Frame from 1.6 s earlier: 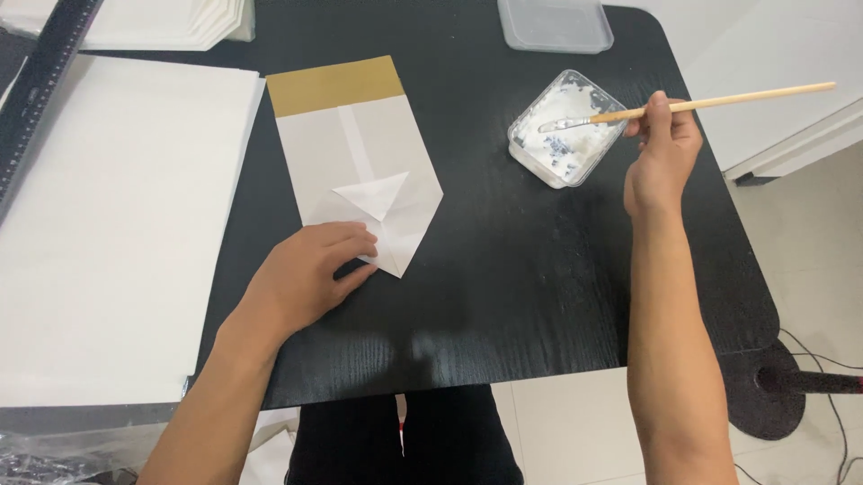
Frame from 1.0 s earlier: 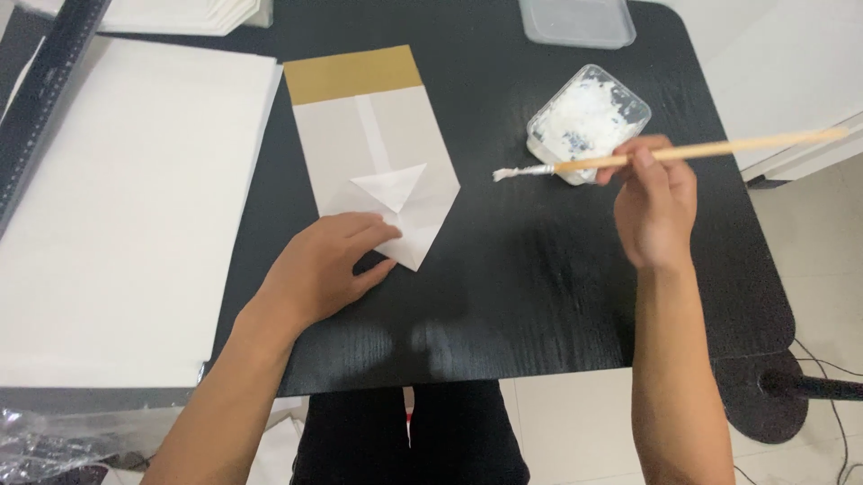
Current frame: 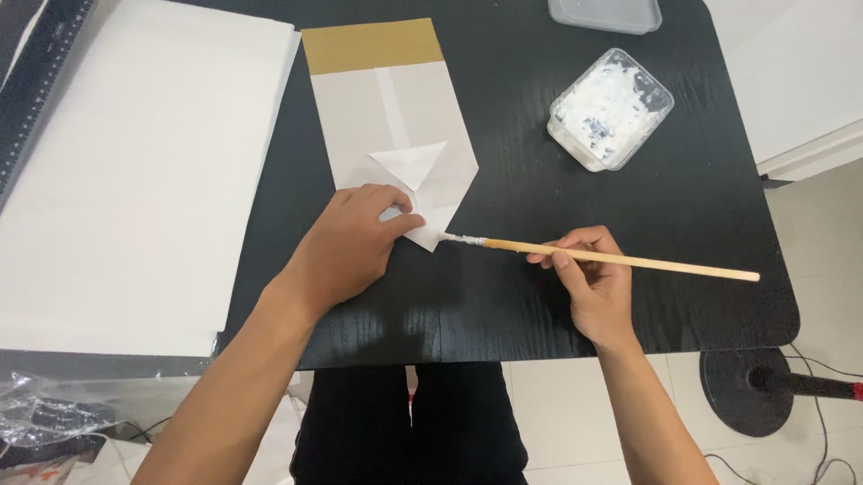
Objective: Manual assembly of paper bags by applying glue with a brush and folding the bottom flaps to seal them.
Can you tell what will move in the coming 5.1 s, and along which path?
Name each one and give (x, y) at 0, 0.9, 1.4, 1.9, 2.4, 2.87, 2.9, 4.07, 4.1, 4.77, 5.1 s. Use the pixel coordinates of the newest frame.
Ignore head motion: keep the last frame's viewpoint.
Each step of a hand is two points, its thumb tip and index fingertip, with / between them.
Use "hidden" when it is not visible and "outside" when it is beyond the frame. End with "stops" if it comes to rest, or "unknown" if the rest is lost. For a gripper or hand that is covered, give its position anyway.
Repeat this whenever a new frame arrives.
wooden glue brush: (601, 257) (602, 263) (604, 265) (595, 272) (600, 271) (599, 272) (600, 275) (601, 261) (601, 262) (608, 260) (616, 263)

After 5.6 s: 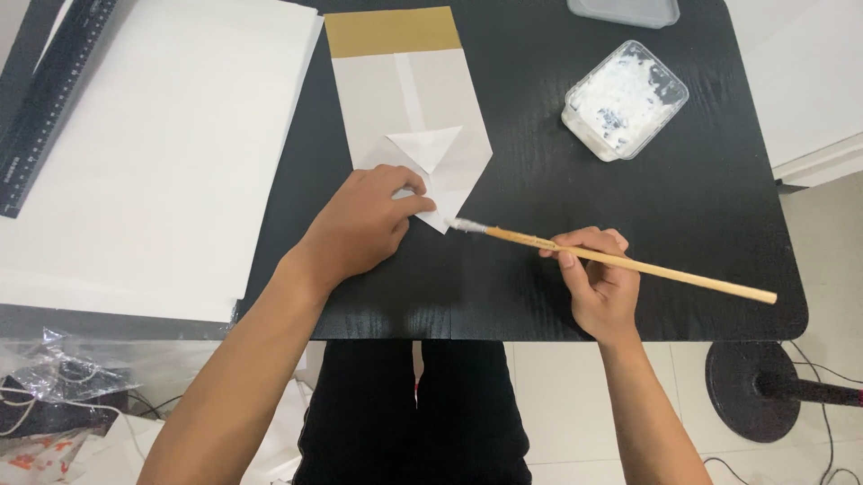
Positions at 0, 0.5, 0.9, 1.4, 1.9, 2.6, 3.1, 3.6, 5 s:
white paper bag with gold band: (410, 112) (408, 109) (409, 115) (409, 116) (408, 117) (408, 120) (414, 119) (418, 99) (428, 106)
wooden glue brush: (611, 260) (612, 258) (611, 253) (626, 242) (611, 247) (622, 247) (641, 278) (667, 285) (622, 289)
left hand: (405, 211)/(426, 211) (405, 209)/(425, 209) (403, 208)/(427, 211) (402, 209)/(426, 213) (403, 210)/(425, 215) (399, 205)/(426, 215) (401, 217)/(428, 216) (465, 210)/(483, 198) (480, 209)/(507, 211)
right hand: (560, 243)/(556, 239) (559, 243)/(555, 238) (561, 241)/(556, 234) (581, 229)/(575, 222) (565, 239)/(561, 234) (586, 234)/(577, 229) (619, 256)/(607, 247) (636, 253)/(634, 246) (594, 259)/(594, 249)

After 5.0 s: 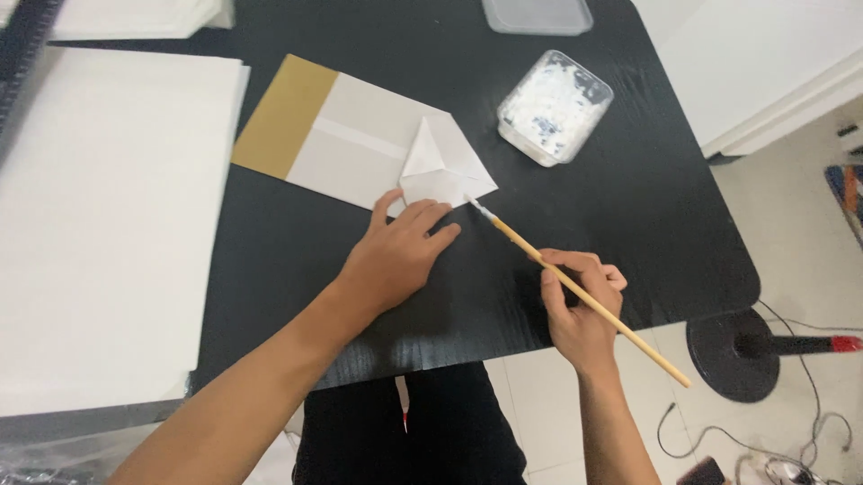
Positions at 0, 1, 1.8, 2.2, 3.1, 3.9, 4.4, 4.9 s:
wooden glue brush: (577, 290) (572, 296) (573, 295) (583, 289) (600, 266) (594, 276) (644, 263) (621, 267)
left hand: (431, 232)/(458, 230) (432, 237)/(458, 233) (434, 247)/(458, 231) (434, 246)/(458, 232) (434, 245)/(456, 232) (434, 247)/(458, 232) (425, 231)/(440, 225) (438, 222)/(454, 215)
right hand: (545, 264)/(544, 254) (544, 265)/(537, 255) (542, 263)/(535, 256) (557, 259)/(552, 250) (546, 234)/(545, 229) (542, 239)/(540, 234) (591, 227)/(593, 225) (562, 231)/(560, 228)

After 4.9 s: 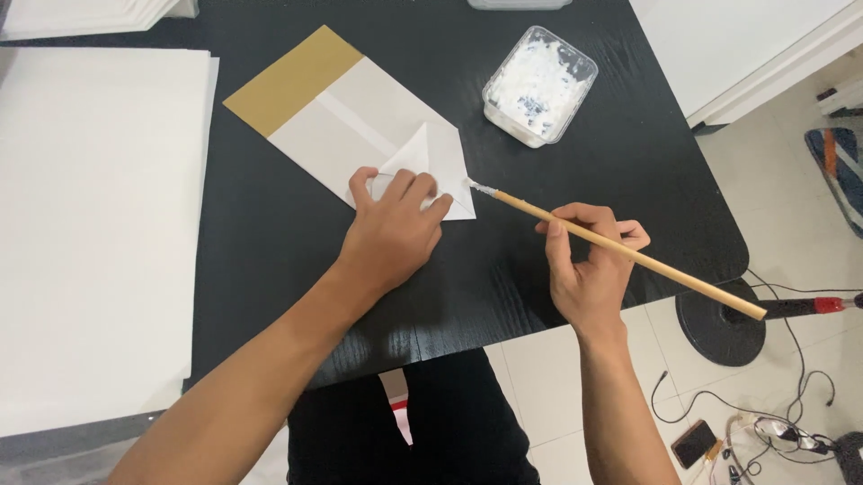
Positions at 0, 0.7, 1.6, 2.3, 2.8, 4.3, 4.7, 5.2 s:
white paper bag with gold band: (357, 129) (355, 131) (356, 132) (356, 132) (355, 134) (379, 258) (381, 280) (378, 245)
wooden glue brush: (615, 247) (620, 287) (630, 272) (622, 265) (604, 253) (562, 170) stops
left hand: (429, 211)/(444, 202) (437, 222)/(450, 209) (433, 224)/(451, 210) (433, 223)/(450, 208) (433, 223)/(450, 208) (421, 421)/(402, 341) (399, 382)/(365, 351) (400, 336)/(361, 296)
right hand: (555, 213)/(553, 211) (552, 253)/(550, 244) (559, 244)/(554, 240) (557, 235)/(556, 231) (545, 227)/(544, 221) (604, 247)/(628, 205) (659, 308)/(687, 309) (438, 382)/(413, 362)

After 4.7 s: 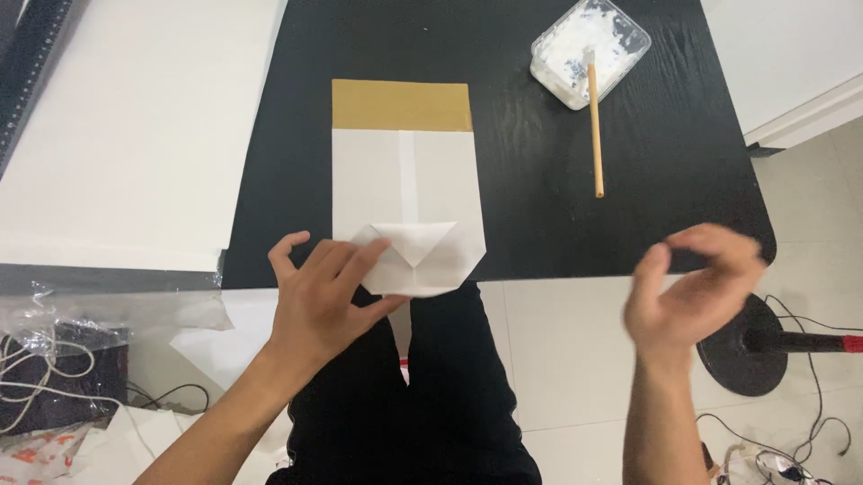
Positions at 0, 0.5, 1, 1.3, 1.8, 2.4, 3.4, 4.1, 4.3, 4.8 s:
white paper bag with gold band: (407, 189) (410, 154) (406, 131) (406, 120) (404, 110) (405, 110) stops
left hand: (408, 289)/(383, 247) (415, 245)/(386, 200) (401, 195)/(383, 158) (411, 195)/(415, 181) (415, 199)/(425, 185) (414, 200)/(434, 180) (410, 220)/(421, 200) outside outside outside
right hand: (666, 243)/(693, 245) (444, 291)/(425, 264) (423, 270)/(430, 227) (421, 261)/(435, 216) (421, 258)/(440, 208) (424, 249)/(445, 199) (431, 227)/(432, 191) (426, 236)/(429, 189) stops

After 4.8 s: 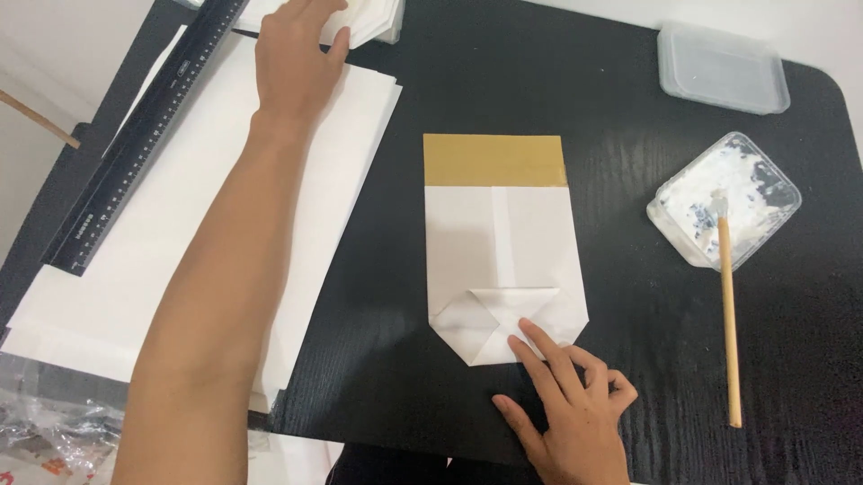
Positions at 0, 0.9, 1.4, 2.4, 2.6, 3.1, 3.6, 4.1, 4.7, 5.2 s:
white paper bag with gold band: (503, 248) (503, 249) (504, 248) (505, 248) (507, 256) (501, 250) (506, 263) (510, 294) (512, 418) (511, 477)
left hand: (339, 31)/(341, 7) (348, 33)/(346, 6) (334, 18)/outside (409, 18)/(416, 21) (471, 165)/(483, 156) (502, 317)/(506, 274) (502, 332)/(511, 307) (490, 366)/(498, 354) outside outside
right hand: (496, 395)/(512, 341) (495, 395)/(512, 339) (498, 393)/(513, 339) (499, 392)/(512, 334) (499, 396)/(514, 344) (524, 361)/(525, 343) (524, 337)/(525, 314) (541, 401)/(530, 376) outside outside

